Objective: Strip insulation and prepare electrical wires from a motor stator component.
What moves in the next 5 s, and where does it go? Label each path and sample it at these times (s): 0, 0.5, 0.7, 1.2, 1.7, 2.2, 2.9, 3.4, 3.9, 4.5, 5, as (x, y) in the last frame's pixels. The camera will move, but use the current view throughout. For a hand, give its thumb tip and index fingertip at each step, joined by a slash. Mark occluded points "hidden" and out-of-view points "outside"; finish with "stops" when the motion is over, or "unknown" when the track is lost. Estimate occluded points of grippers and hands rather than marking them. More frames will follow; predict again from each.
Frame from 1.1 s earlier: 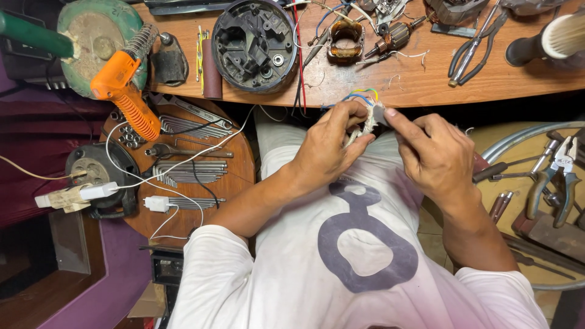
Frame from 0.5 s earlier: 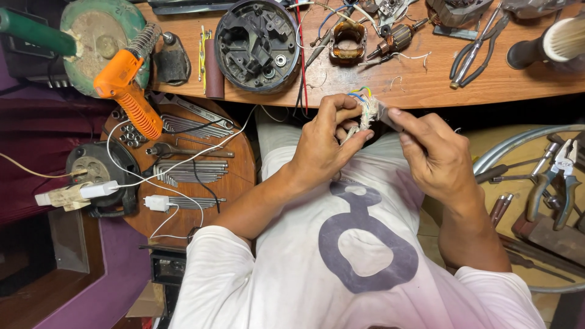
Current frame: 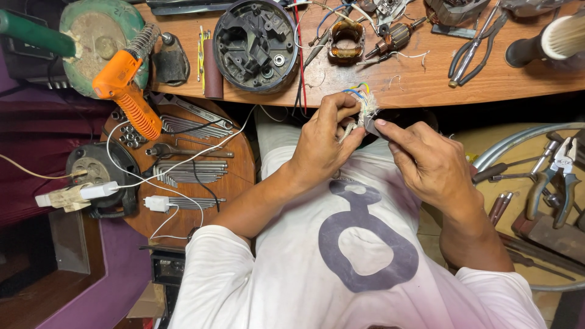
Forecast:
frayed white cable with colored wires: (366, 111) (368, 115) (367, 115) (363, 110) (359, 110) (374, 118) (374, 121) (372, 123) (380, 119) (389, 120) (382, 113)
knife with dark red handle: (373, 127) (385, 109) (396, 114) (370, 127) (373, 118) (422, 122) (400, 105) (424, 102) (429, 97) (441, 110) (428, 121)
left hand: (365, 128)/(353, 104) (369, 132)/(361, 110) (368, 134)/(353, 110) (357, 130)/(351, 108) (361, 126)/(351, 110) (373, 138)/(365, 113) (368, 128)/(362, 107) (362, 127)/(358, 118) (375, 135)/(370, 121) (377, 129)/(380, 117) (367, 127)/(380, 133)
right hand: (393, 141)/(377, 124) (402, 130)/(391, 109) (414, 132)/(405, 111) (391, 143)/(377, 122) (389, 130)/(380, 115) (388, 136)/(393, 116) (377, 115)/(379, 107) (395, 105)/(392, 106) (403, 91)/(402, 90) (392, 115)/(410, 98) (382, 115)/(411, 94)

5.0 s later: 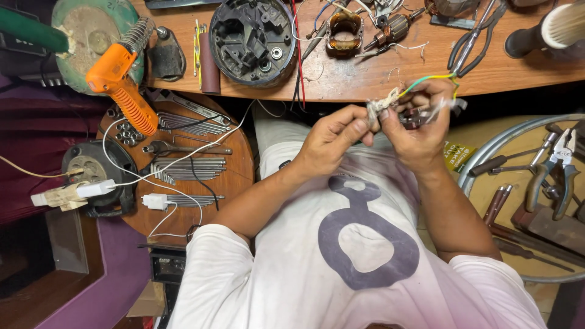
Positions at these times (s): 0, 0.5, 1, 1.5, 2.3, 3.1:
frayed white cable with colored wires: (379, 107) (367, 124) (373, 120) (378, 113) (369, 113) (390, 96)
knife with dark red handle: (426, 114) (436, 114) (418, 117) (410, 119) (415, 116) (449, 95)
left hand: (365, 121)/(378, 127) (352, 109)/(362, 117) (359, 110)/(364, 96) (365, 114)/(362, 120) (355, 102)/(356, 119) (353, 105)/(363, 113)
right hand: (380, 109)/(409, 87) (391, 124)/(395, 106) (383, 127)/(385, 124) (388, 108)/(389, 107) (378, 116)/(380, 111) (428, 95)/(438, 69)

